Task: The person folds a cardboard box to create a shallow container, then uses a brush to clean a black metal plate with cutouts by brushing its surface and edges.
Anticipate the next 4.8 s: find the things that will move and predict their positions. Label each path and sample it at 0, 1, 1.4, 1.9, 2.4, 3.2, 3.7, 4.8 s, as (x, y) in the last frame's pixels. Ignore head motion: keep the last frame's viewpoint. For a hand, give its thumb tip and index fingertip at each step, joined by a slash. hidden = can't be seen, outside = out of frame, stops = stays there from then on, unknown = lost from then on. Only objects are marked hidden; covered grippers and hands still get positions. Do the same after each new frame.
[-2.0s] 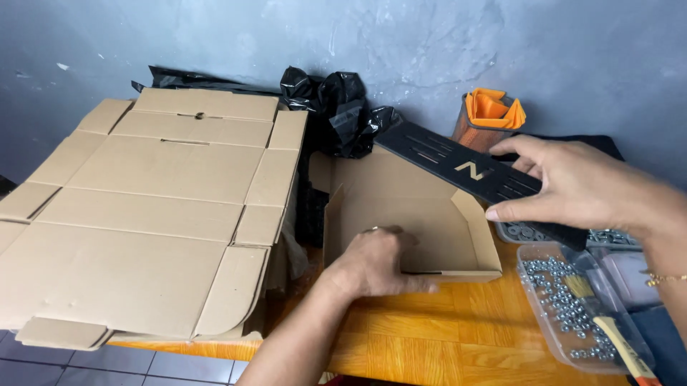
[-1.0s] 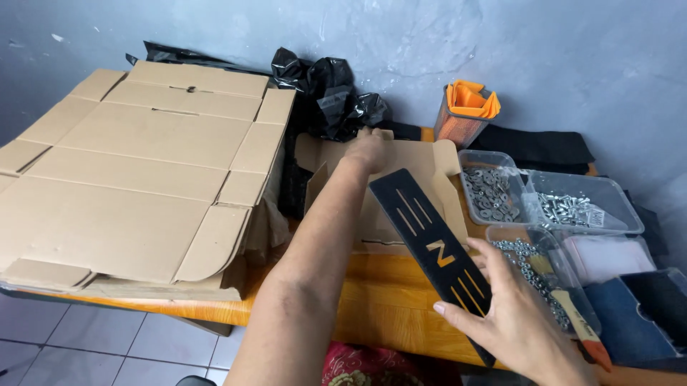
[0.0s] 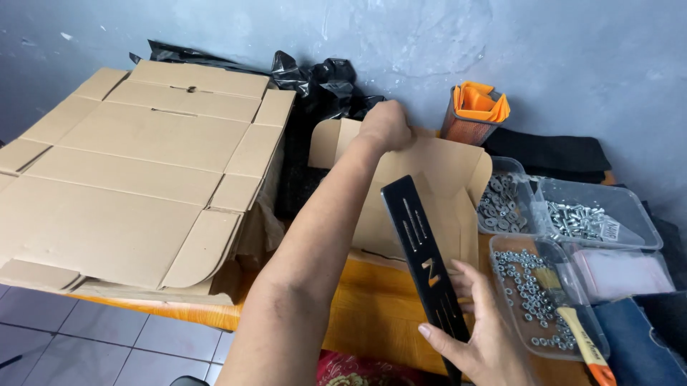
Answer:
black metal plate with cutouts: (430, 273) (426, 224) (395, 211) (382, 202) (390, 209) (394, 212) (394, 214) (387, 207)
folded shallow cardboard box: (399, 191) (383, 174) stops
brush with cream and orange handle: (573, 323) (573, 323) (573, 323) (567, 317) (545, 227) (438, 185) (408, 180) (393, 256)
left hand: (403, 131)/(401, 131) (374, 121)/(414, 146) (367, 145)/(382, 144) (354, 135)/(372, 141) (358, 135)/(392, 145) (369, 143)/(402, 162) (366, 139)/(407, 157) (357, 137)/(393, 157)
right hand: (424, 323)/(455, 258) (388, 265)/(465, 228) (439, 292)/(481, 251) (590, 359)/(588, 334) (599, 261)/(568, 229) (427, 231)/(434, 210) (407, 218)/(404, 200) (380, 297)/(379, 270)

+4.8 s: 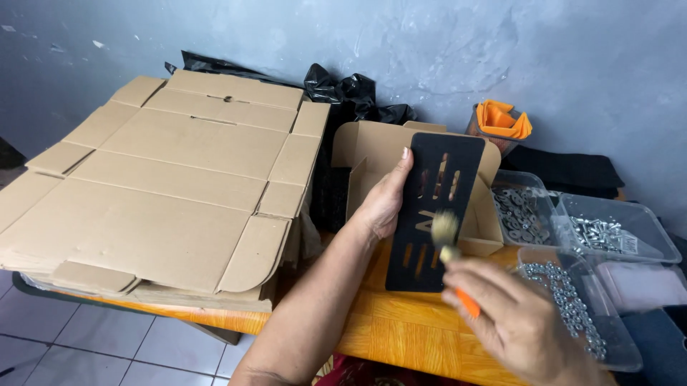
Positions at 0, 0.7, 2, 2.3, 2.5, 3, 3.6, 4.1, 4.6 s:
black metal plate with cutouts: (434, 218) (437, 222) (438, 221) (439, 223) (433, 219) (434, 219) (432, 215) (392, 165) (433, 216)
brush with cream and orange handle: (453, 264) (508, 232) (470, 216) (501, 211) (429, 290) (471, 316) (440, 291) (428, 315) (591, 329)
left hand: (408, 150)/(439, 169) (416, 155)/(450, 170) (415, 155)/(441, 183) (422, 161)/(449, 182) (421, 160)/(443, 169) (421, 160)/(441, 159) (419, 159)/(438, 162) (342, 129)/(369, 117) (412, 158)/(429, 173)
right hand: (446, 303)/(446, 276) (533, 246)/(533, 238) (488, 217)/(484, 215) (538, 234)/(535, 226) (430, 311)/(429, 304) (475, 342)/(466, 325) (442, 325)/(437, 305) (438, 331)/(429, 331) outside/(604, 345)

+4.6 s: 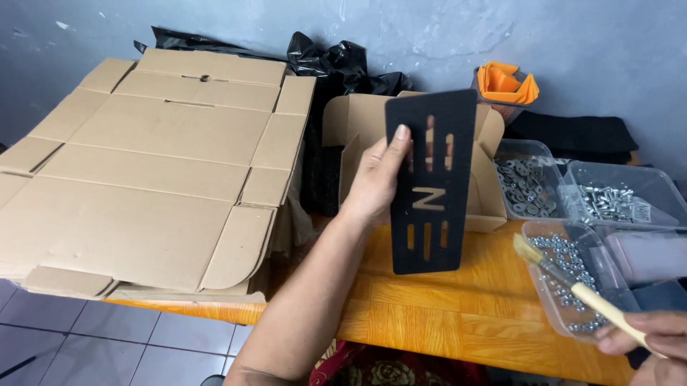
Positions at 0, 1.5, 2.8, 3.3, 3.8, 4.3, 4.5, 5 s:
black metal plate with cutouts: (428, 194) (436, 200) (438, 203) (437, 205) (435, 200) stops
brush with cream and orange handle: (599, 303) (437, 304) (432, 266) (424, 280) (446, 311) (487, 298) (475, 277) (445, 307)
left hand: (403, 131)/(423, 147) (416, 141)/(430, 159) (404, 132)/(448, 140) (398, 127)/(448, 159) (435, 160)/(442, 161) stops
right hand: (636, 382)/(613, 319) (433, 330)/(439, 328) (415, 302)/(426, 294) (407, 312)/(417, 307) (433, 338)/(442, 333) (483, 338)/(482, 319) (458, 318)/(466, 301) (432, 329)/(439, 327)

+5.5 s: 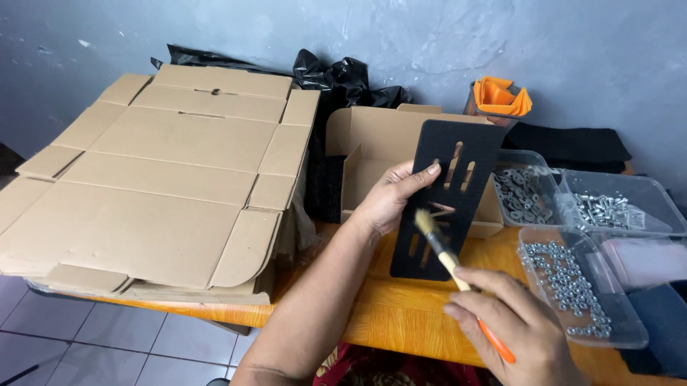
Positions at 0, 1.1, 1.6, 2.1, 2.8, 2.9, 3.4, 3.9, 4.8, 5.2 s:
black metal plate with cutouts: (442, 209) (438, 200) (422, 180) (422, 175) (437, 204) (442, 207) (444, 216) (444, 216) (435, 201) (436, 206)
brush with cream and orange handle: (458, 277) (486, 274) (448, 321) (499, 288) (504, 317) (501, 266) (547, 198) (555, 214) (459, 328) (439, 301)
left hand: (438, 170)/(446, 173) (426, 155)/(437, 157) (388, 137)/(397, 127) (381, 134)/(392, 124) (424, 154)/(436, 145) (431, 159)/(440, 154) (437, 165)/(447, 164) (436, 165)/(450, 159) (419, 152)/(434, 138) (412, 145)/(430, 151)
right hand: (449, 309)/(456, 297) (480, 295)/(488, 284) (452, 339)/(450, 335) (502, 307)/(506, 297) (494, 323)/(497, 329) (506, 298)/(501, 283) (539, 234)/(550, 209) (547, 242)/(552, 219) (458, 350)/(451, 350) (442, 340)/(431, 331)

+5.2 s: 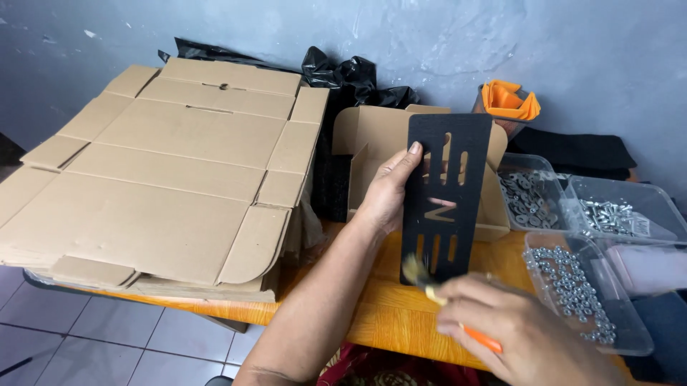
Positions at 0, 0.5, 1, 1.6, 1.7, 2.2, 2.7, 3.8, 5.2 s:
black metal plate with cutouts: (441, 207) (441, 208) (440, 208) (440, 206) (441, 207) (434, 187) (416, 174) (438, 205) (448, 215)
brush with cream and orange handle: (444, 301) (451, 289) (436, 306) (474, 280) (516, 218) (480, 286) (455, 315) (493, 294) (444, 267)
left hand: (419, 146)/(437, 153) (413, 142)/(441, 155) (389, 136)/(448, 161) (428, 156)/(436, 164) (430, 159)/(438, 168) (404, 139)/(418, 134) (369, 131)/(384, 124) (419, 148)/(427, 156) (438, 162)/(448, 169)
right hand: (447, 341)/(436, 331) (460, 334)/(438, 309) (424, 336)/(436, 330) (469, 327)/(465, 297) (500, 260)/(508, 235) (474, 307)/(478, 296) (453, 344)/(453, 335) (480, 325)/(488, 308) (445, 286)/(448, 275)

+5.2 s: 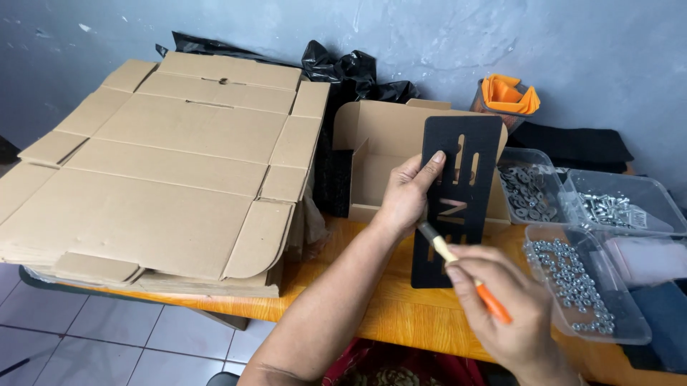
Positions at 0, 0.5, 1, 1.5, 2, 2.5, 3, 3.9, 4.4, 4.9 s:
brush with cream and orange handle: (451, 259) (473, 313) (470, 273) (473, 284) (488, 273) (488, 297) (488, 280) (510, 306) (520, 295) (517, 279)
right hand: (452, 278)/(454, 267) (466, 308)/(469, 320) (473, 277)/(471, 274) (477, 285)/(473, 285) (489, 289)/(488, 276) (489, 295)/(490, 303) (493, 288)/(489, 284) (509, 298)/(512, 311) (514, 304)/(519, 305) (516, 296)/(517, 296)

